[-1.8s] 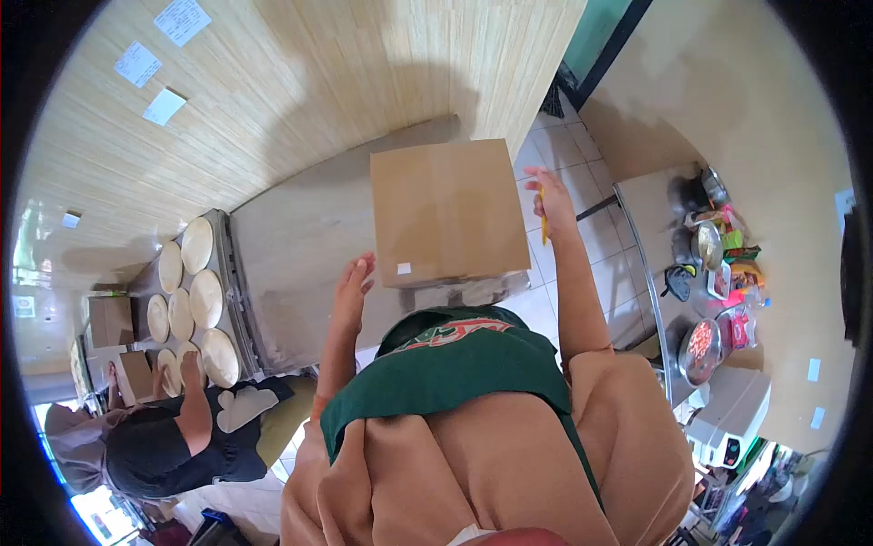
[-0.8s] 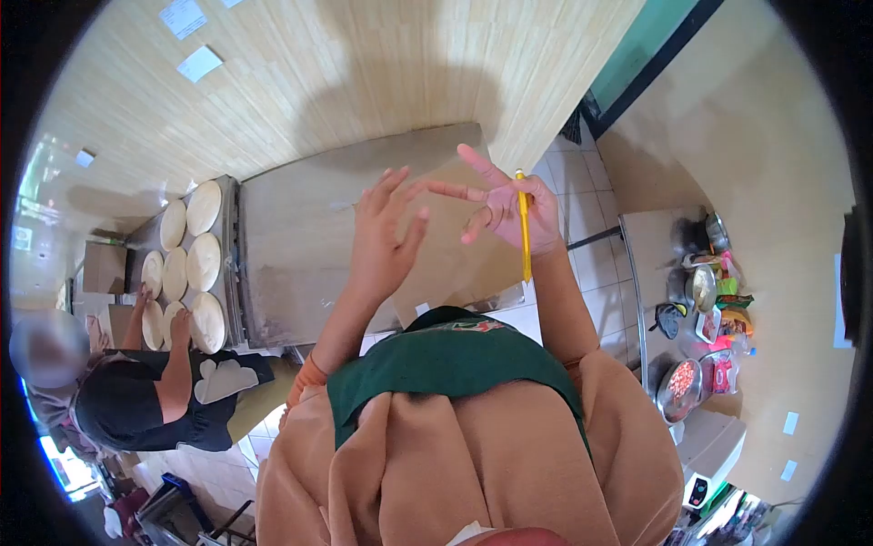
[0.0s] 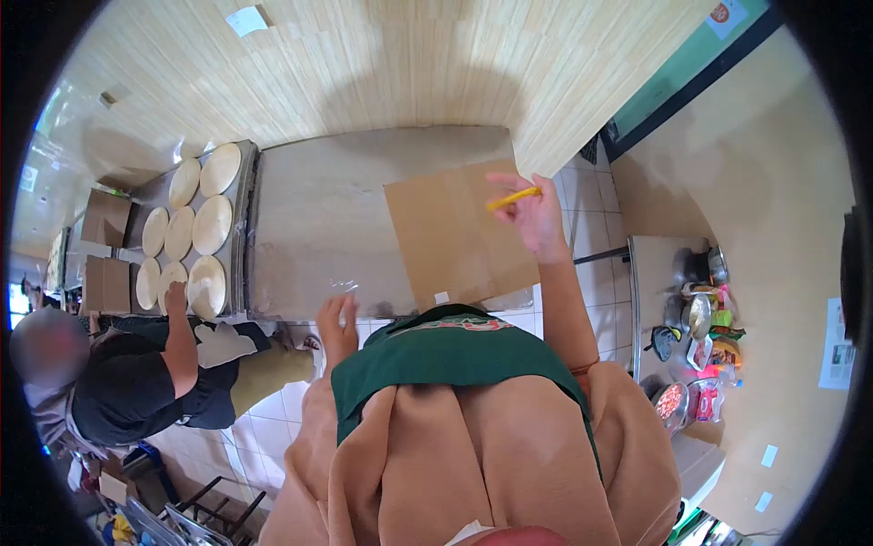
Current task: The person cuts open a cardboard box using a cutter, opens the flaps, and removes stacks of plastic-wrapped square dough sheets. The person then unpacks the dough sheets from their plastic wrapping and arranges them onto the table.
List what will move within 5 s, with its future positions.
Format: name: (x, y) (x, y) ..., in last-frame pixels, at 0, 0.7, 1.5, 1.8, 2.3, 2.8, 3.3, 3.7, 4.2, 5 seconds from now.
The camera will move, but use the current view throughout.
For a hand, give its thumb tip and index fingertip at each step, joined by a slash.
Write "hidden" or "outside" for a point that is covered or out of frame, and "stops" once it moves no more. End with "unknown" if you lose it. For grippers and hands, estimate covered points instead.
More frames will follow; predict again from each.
yellow cutter: (514, 198) (491, 167) (467, 173) (467, 173) (515, 288) (569, 312) (548, 284) (559, 266) (541, 322) (537, 315)
left hand: (351, 303)/(349, 301) (207, 323)/(208, 317) (217, 338)/(216, 329) (192, 329)/(192, 319) (290, 382)/(285, 372) (418, 258)/(426, 239) (499, 279)/(498, 273) (518, 275)/(499, 275) (515, 290)/(500, 282) (517, 290)/(500, 284)
right hand: (536, 175)/(497, 177) (468, 162)/(468, 165) (449, 167)/(455, 170) (452, 170)/(459, 172) (495, 275)/(499, 281) (564, 290)/(563, 289) (544, 266)/(557, 271) (560, 248)/(570, 249) (537, 309)/(530, 307) (527, 306)/(525, 304)

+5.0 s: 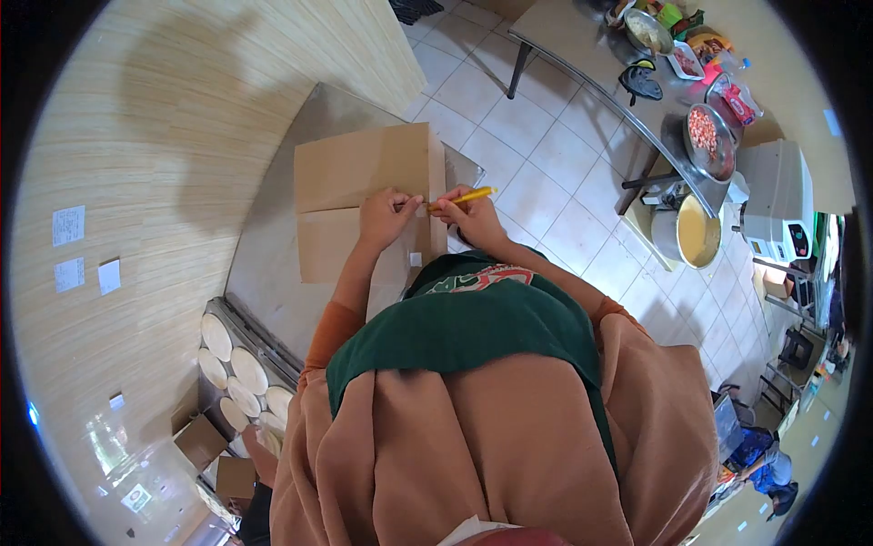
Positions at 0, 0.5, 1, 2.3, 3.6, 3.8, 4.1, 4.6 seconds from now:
yellow cutter: (462, 198) (491, 165) (481, 187) (468, 162) (458, 176) stops
left hand: (421, 199)/(410, 207) (419, 209)/(416, 173) (417, 214)/(442, 180) (412, 193)/(424, 165) (402, 188)/(415, 161) (402, 187)/(415, 161) (399, 184)/(407, 161) (399, 182)/(405, 158)
right hand: (443, 202)/(442, 201) (471, 163)/(468, 168) (455, 194)/(454, 191) (453, 178)/(480, 141) (443, 168)/(436, 171) (442, 169)/(434, 171) (431, 172)/(426, 172) (434, 170)/(428, 172)

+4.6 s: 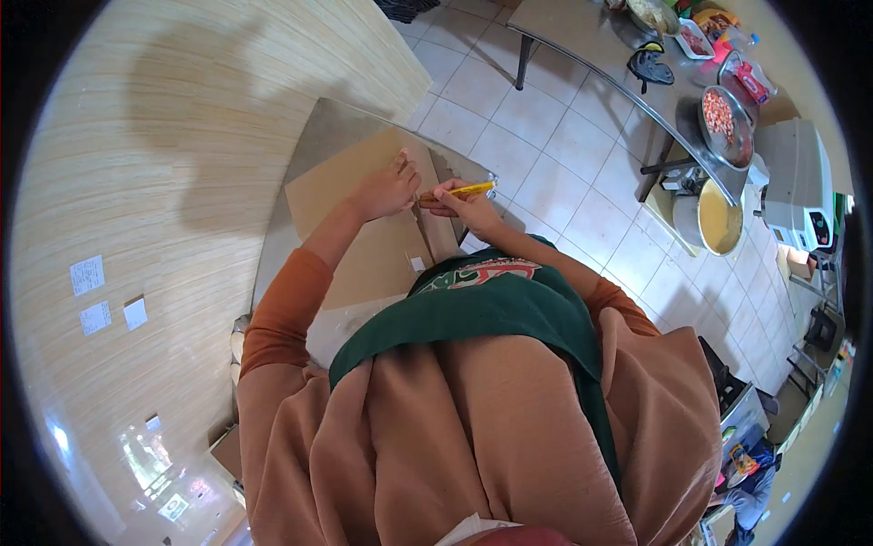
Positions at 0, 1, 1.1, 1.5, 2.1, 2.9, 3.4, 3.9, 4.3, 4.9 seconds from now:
yellow cutter: (461, 191) (453, 185) (455, 179) (465, 165) (279, 175) (432, 129) (455, 150) (463, 178) (458, 179) (445, 181)
cardboard box: (368, 221) (367, 220) (367, 218) (363, 223) (361, 229) (349, 198) (365, 189) (366, 192) (364, 192) (357, 195)
left hand: (407, 203)/(410, 178) (407, 199)/(412, 178) (407, 195)/(410, 176) (302, 201)/(290, 201) (375, 285)/(423, 271) (365, 194)/(377, 183) (354, 174)/(372, 179) (380, 175)/(385, 176) (382, 177)/(381, 175) (386, 180)/(383, 176)
right hand: (440, 190)/(434, 192) (428, 191)/(427, 192) (431, 186)/(428, 187) (454, 174)/(450, 189) (285, 187)/(304, 178) (422, 147)/(428, 157) (439, 160)/(425, 171) (434, 180)/(432, 179) (431, 180)/(431, 180) (422, 188)/(424, 185)

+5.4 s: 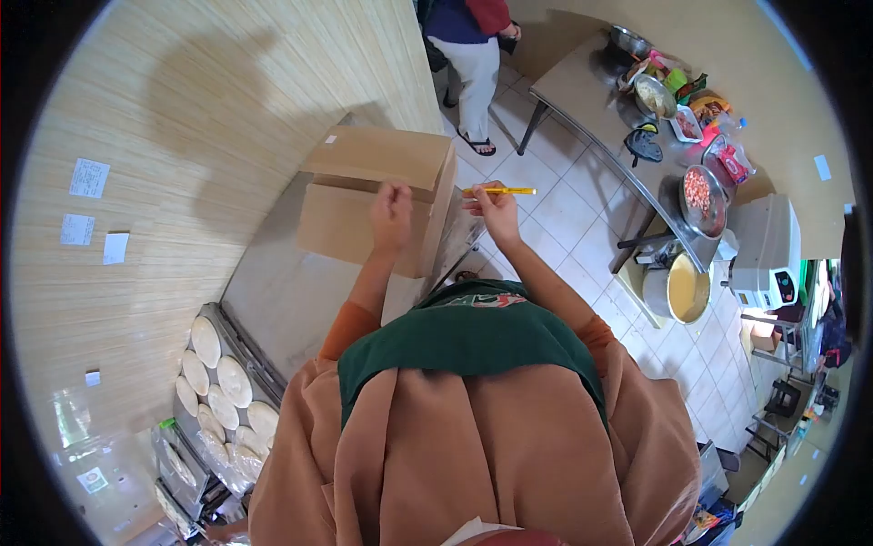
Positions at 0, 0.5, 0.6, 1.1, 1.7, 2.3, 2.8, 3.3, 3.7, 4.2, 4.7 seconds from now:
yellow cutter: (502, 191) (471, 207) (470, 207) (459, 201) (478, 178) (467, 200) (471, 167) (375, 180) (344, 237) (377, 377) (381, 397)
cardboard box: (378, 197) (376, 201) (376, 202) (375, 202) (375, 202) (362, 222) (371, 229) (365, 239) stops
left hand: (410, 192)/(411, 186) (427, 202)/(416, 202) (424, 204)/(416, 204) (421, 205)/(417, 207) (427, 232)/(420, 203) (384, 295)/(371, 294) (394, 333)/(383, 314) (367, 318)/(370, 301) (393, 358)/(390, 347) (389, 372)/(384, 367) (362, 398)/(357, 399)
right hand: (476, 188)/(475, 193) (446, 208)/(446, 208) (445, 209)/(445, 208) (435, 212)/(435, 209) (447, 181)/(445, 178) (443, 185)/(439, 186) (449, 156)/(436, 158) (383, 168)/(373, 199) (354, 247)/(356, 247) (386, 384)/(382, 381) (388, 404)/(395, 389)

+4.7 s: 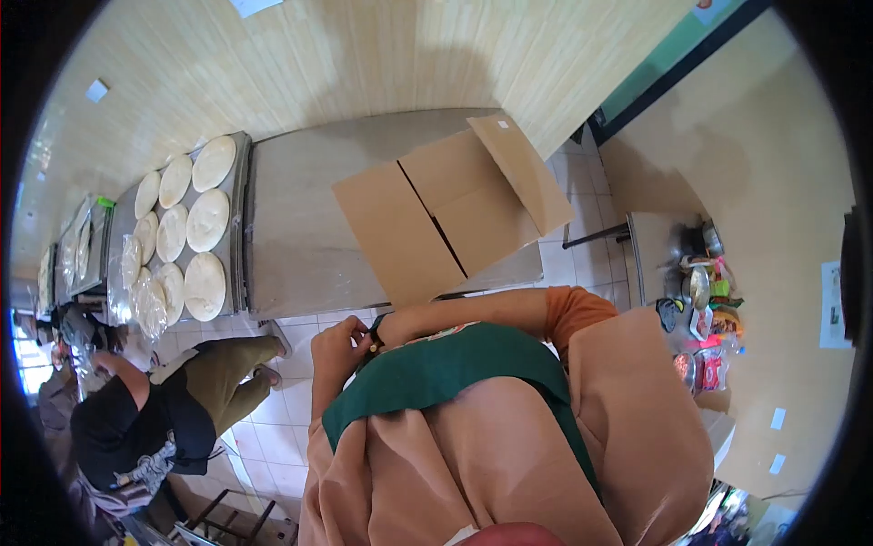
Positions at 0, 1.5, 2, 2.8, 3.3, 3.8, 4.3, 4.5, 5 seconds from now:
cardboard box: (453, 212) (481, 217) (459, 198) (432, 229) (425, 212) (436, 206) (448, 217) stops
stack of plastic-wrapped square dough sheets: hidden (440, 216) (440, 216) (440, 216) (440, 216) (440, 216) (449, 234) (450, 231) (412, 168)
left hand: (368, 337)/(361, 334) (450, 208)/(439, 180) (368, 114)/(357, 123) (358, 238)/(361, 237) (391, 286)/(399, 240) (439, 272)/(437, 265) (470, 287)/(461, 276) (448, 259)/(431, 254) (434, 230)/(408, 218)
right hand: (381, 359)/(389, 350) (542, 289)/(548, 271) (576, 234)/(568, 225) (484, 237)/(490, 223) (467, 154)/(464, 110) (470, 132)/(473, 128) (471, 207)/(479, 206) (467, 204)/(469, 198) (446, 191)/(449, 150)

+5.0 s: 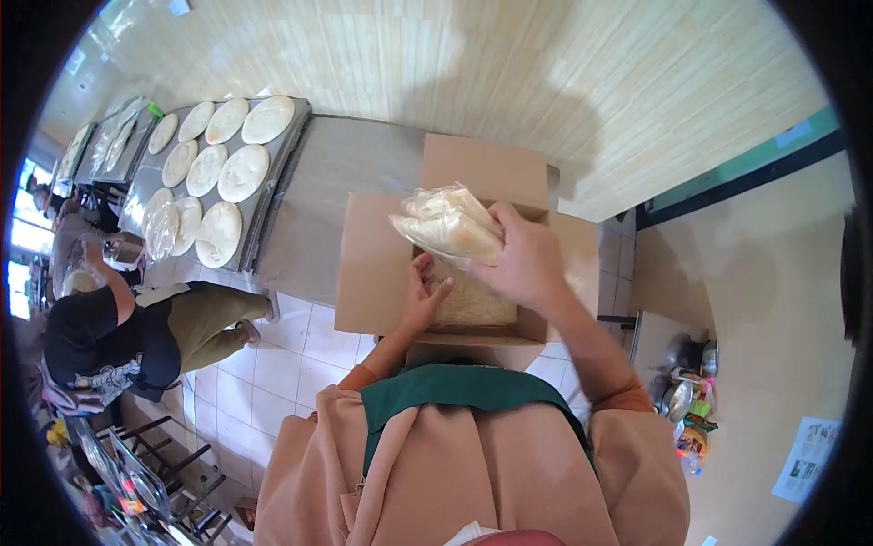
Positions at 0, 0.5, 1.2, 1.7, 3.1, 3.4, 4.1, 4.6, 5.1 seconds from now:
cardboard box: (471, 263) (471, 263) (471, 263) (471, 263) (388, 252) (260, 421) (322, 455) (373, 360) (392, 353)
stack of plastic-wrapped square dough sheets: (450, 227) (293, 157) (320, 249) stops
stack of plastic-wrapped square dough sheets: (471, 293) (471, 293) (471, 293) (464, 275) (642, 324) (526, 284) (433, 269) stops
left hand: (451, 279)/(431, 256) (222, 199)/(247, 190) (292, 236)/(279, 229) (316, 251)/(319, 246) (251, 324)/(232, 283) (193, 527)/(169, 510) (299, 488)/(301, 484) (365, 390)/(363, 385) (369, 439)/(371, 444)
right hand: (473, 262)/(491, 221) (286, 104)/(308, 86) (305, 201)/(301, 198) (486, 265)/(520, 278) (695, 314)/(712, 287) (545, 269)/(558, 234) (494, 311)/(497, 312) (515, 372)/(519, 368) (490, 406)/(496, 396)

